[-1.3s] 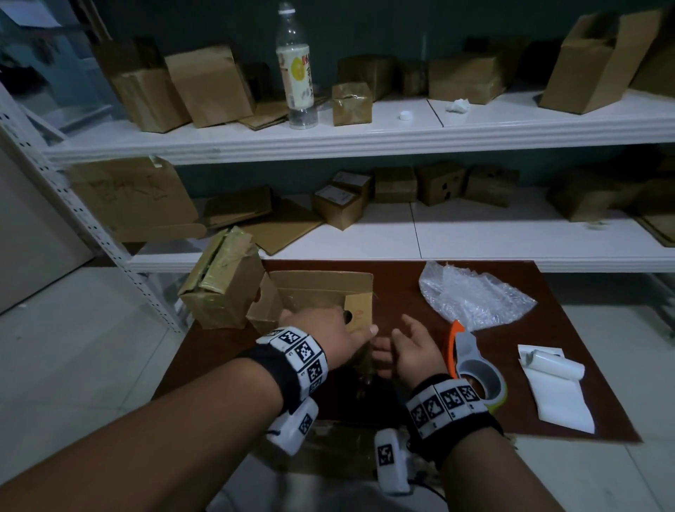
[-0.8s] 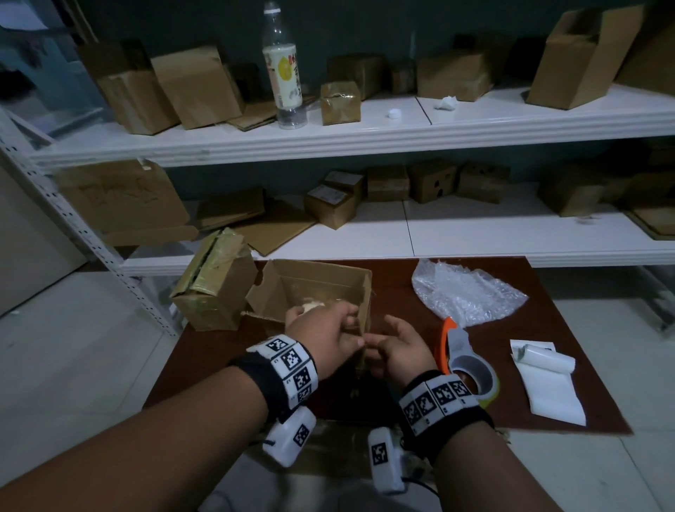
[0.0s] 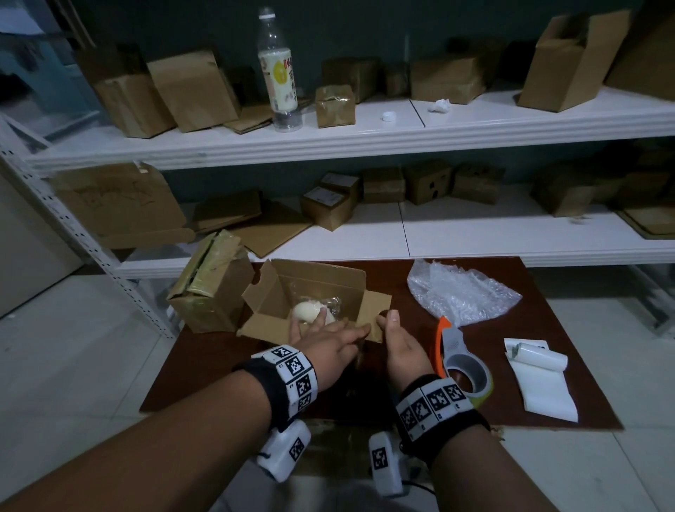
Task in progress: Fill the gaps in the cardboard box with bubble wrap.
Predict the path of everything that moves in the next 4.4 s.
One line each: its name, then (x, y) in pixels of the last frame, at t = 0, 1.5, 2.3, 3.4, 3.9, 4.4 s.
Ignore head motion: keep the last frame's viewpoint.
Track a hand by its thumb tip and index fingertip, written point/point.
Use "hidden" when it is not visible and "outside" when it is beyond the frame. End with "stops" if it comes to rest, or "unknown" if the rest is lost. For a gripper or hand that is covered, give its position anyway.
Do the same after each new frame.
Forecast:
bubble wrap sheet: (465, 292) (489, 291) (486, 271) (343, 289) (277, 262) (309, 308)
left hand: (354, 340)/(372, 320) (481, 319)/(479, 304) (462, 287)/(462, 283) (325, 301)/(291, 237) (274, 268)/(260, 244) (291, 314)/(291, 291)
right hand: (390, 306)/(370, 323) (569, 324)/(527, 332) (510, 301)/(494, 308) (358, 315)/(362, 304) (355, 315)/(359, 295) (328, 352)/(332, 330)

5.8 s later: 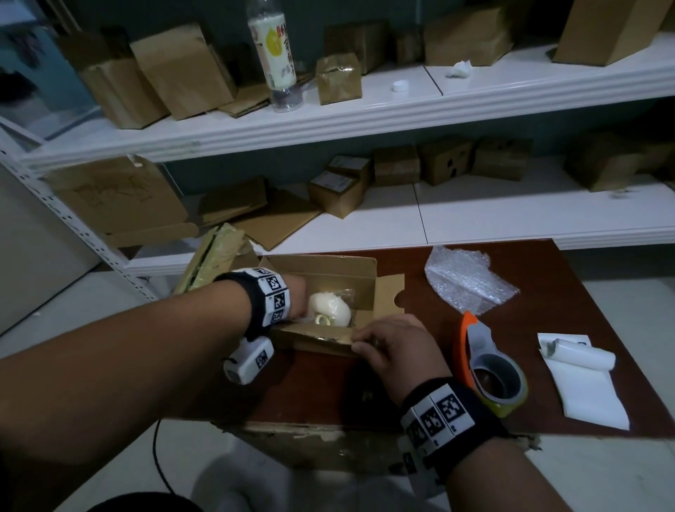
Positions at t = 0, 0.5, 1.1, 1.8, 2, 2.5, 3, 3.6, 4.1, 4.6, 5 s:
small brown cardboard box: (327, 306) (375, 288) (375, 288) (375, 288) (375, 288) (375, 288) (375, 288) (347, 307) (349, 309) (360, 305) (355, 304)
bubble wrap sheet: (468, 279) (468, 279) (494, 279) (499, 248) (523, 229) (448, 304) (340, 296) (365, 315) (367, 316) (361, 311) (374, 309)
left hand: (303, 307)/(298, 314) (391, 259)/(392, 258) (454, 311)/(460, 297) (476, 279)/(472, 271) (499, 238)/(511, 235) (417, 334)/(409, 288) (322, 285)/(319, 271) (364, 314)/(360, 310) (353, 317)/(367, 323) (350, 295)/(364, 304) (362, 319)/(364, 322)
right hand: (353, 344)/(351, 340) (451, 303)/(451, 302) (576, 334)/(574, 331) (560, 322)/(559, 320) (549, 314)/(547, 312) (435, 319)/(428, 295) (372, 341)/(375, 315) (389, 319)/(407, 321) (404, 311)/(399, 330) stops

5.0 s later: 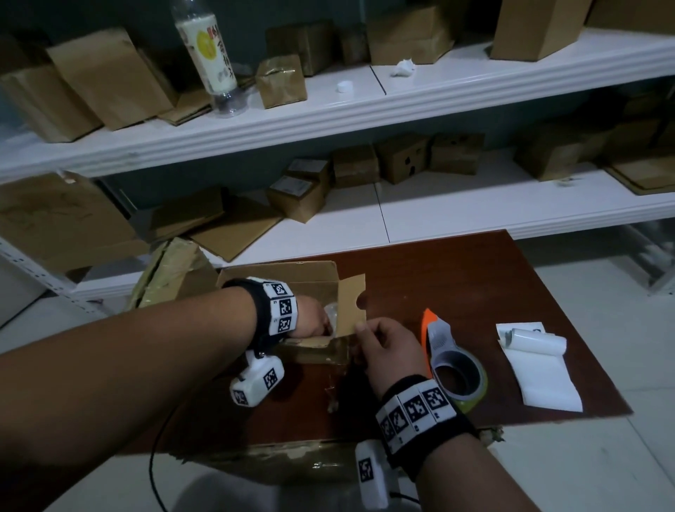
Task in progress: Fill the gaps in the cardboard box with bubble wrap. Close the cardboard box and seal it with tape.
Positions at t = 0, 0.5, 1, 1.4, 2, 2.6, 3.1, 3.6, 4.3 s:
small brown cardboard box: (301, 317) (301, 320) (302, 324) (303, 323) (301, 324) (306, 323) (307, 324) (307, 328) (280, 371)
left hand: (320, 328)/(324, 330) (277, 281)/(285, 287) (264, 350)/(237, 295) (274, 372)/(270, 319) (252, 329)/(250, 316) (267, 318)/(245, 250) (270, 329)/(283, 295) (285, 346)/(282, 297) (253, 395)/(255, 338)
right hand: (361, 320)/(358, 337) (370, 320)/(365, 337) (367, 314)/(371, 299) (302, 363)/(338, 301) (331, 336)/(366, 284) (341, 334)/(362, 280) (342, 329)/(339, 297) (331, 339)/(339, 304) (311, 385)/(315, 343)

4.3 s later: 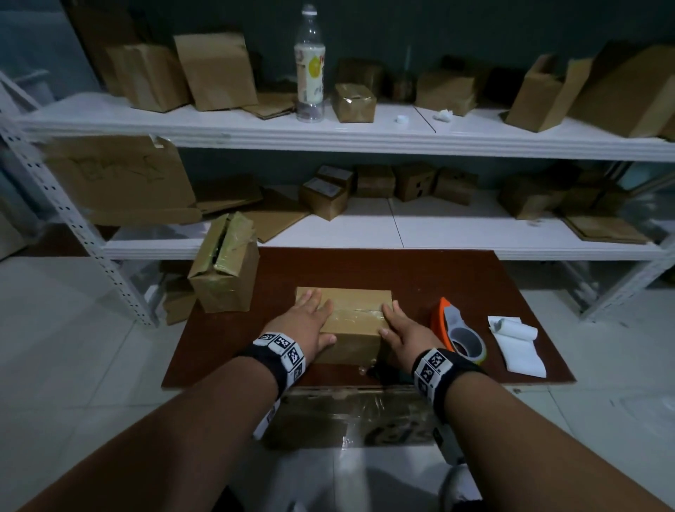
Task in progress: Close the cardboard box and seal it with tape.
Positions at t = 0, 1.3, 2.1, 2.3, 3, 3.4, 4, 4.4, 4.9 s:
small brown cardboard box: (347, 322) (349, 319) (336, 312) (337, 311) (340, 315) (355, 317) stops
orange tape dispenser with tape roll: (458, 334) (451, 335) (461, 332) (461, 332) (450, 318) (452, 266) (365, 254) (392, 254) (376, 272)
dark utility knife: (388, 374) (388, 374) (411, 345) (410, 347) (415, 351) stops
left hand: (334, 333)/(332, 294) (336, 326)/(332, 284) (328, 315)/(322, 277) (328, 315)/(322, 277) (341, 299)/(323, 256) (354, 260)/(345, 251) (303, 250)/(311, 262) (244, 251)/(254, 262) (252, 271)/(261, 283)
right hand: (382, 328)/(380, 302) (430, 329)/(446, 331) (421, 345)/(411, 335) (417, 338)/(421, 336) (454, 321)/(459, 310) (452, 241)/(466, 254) (358, 242)/(382, 237) (382, 243)/(405, 240) (368, 266)/(390, 256)

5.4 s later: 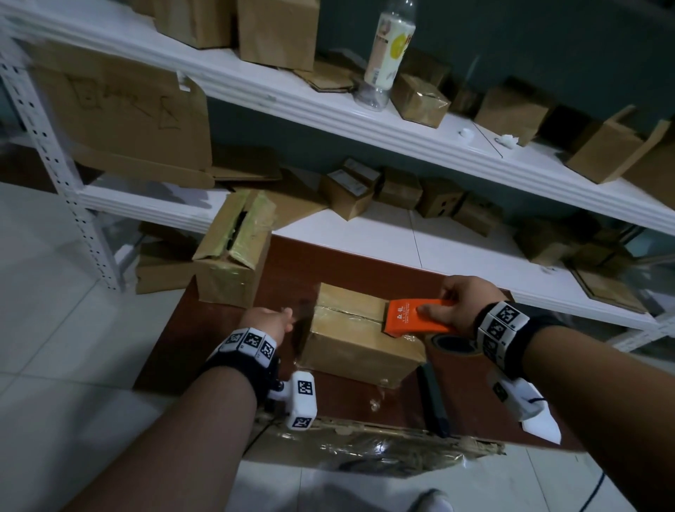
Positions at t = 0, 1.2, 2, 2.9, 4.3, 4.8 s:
orange tape dispenser with tape roll: (424, 322) (494, 326) (499, 342) (482, 351) stops
left hand: (291, 307)/(294, 325) (341, 300)/(327, 265) (340, 300)/(327, 268) (341, 299)/(330, 269) (336, 289)/(326, 309) (312, 307)/(314, 292)
right hand: (416, 309)/(440, 304) (472, 314)/(498, 309) (499, 331)/(515, 331) (453, 293)/(457, 327) (389, 301)/(409, 334) (418, 326)/(425, 310)

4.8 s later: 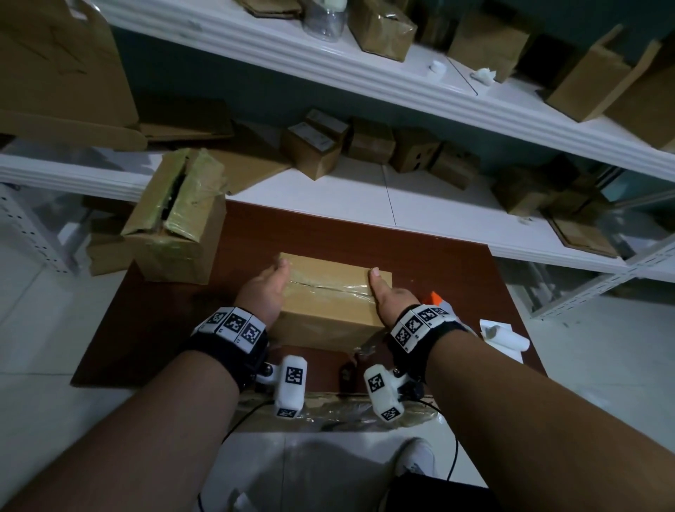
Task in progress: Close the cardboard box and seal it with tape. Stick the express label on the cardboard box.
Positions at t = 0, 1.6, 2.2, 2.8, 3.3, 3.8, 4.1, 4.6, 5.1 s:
orange tape dispenser with tape roll: (440, 305) (440, 305) (446, 336) (445, 299) (414, 264) (406, 273) (429, 271) (453, 290) (452, 308)
short strip of clear tape: hidden hidden hidden hidden hidden (323, 283) (336, 272) (374, 286) (328, 282)
left hand: (268, 278)/(271, 261) (301, 277)/(280, 275) (317, 278)/(294, 266) (303, 251)/(296, 247) (320, 237)/(341, 266) (295, 240)/(303, 267) (294, 236)/(299, 263) (345, 255)/(336, 279) (342, 267)/(335, 279)
right hand: (386, 290)/(395, 272) (365, 295)/(379, 314) (435, 293)/(453, 322) (451, 306)/(459, 311) (409, 241)/(451, 260) (394, 261)/(440, 271) (417, 258)/(457, 267) (434, 276)/(483, 277) (462, 301)/(481, 318)

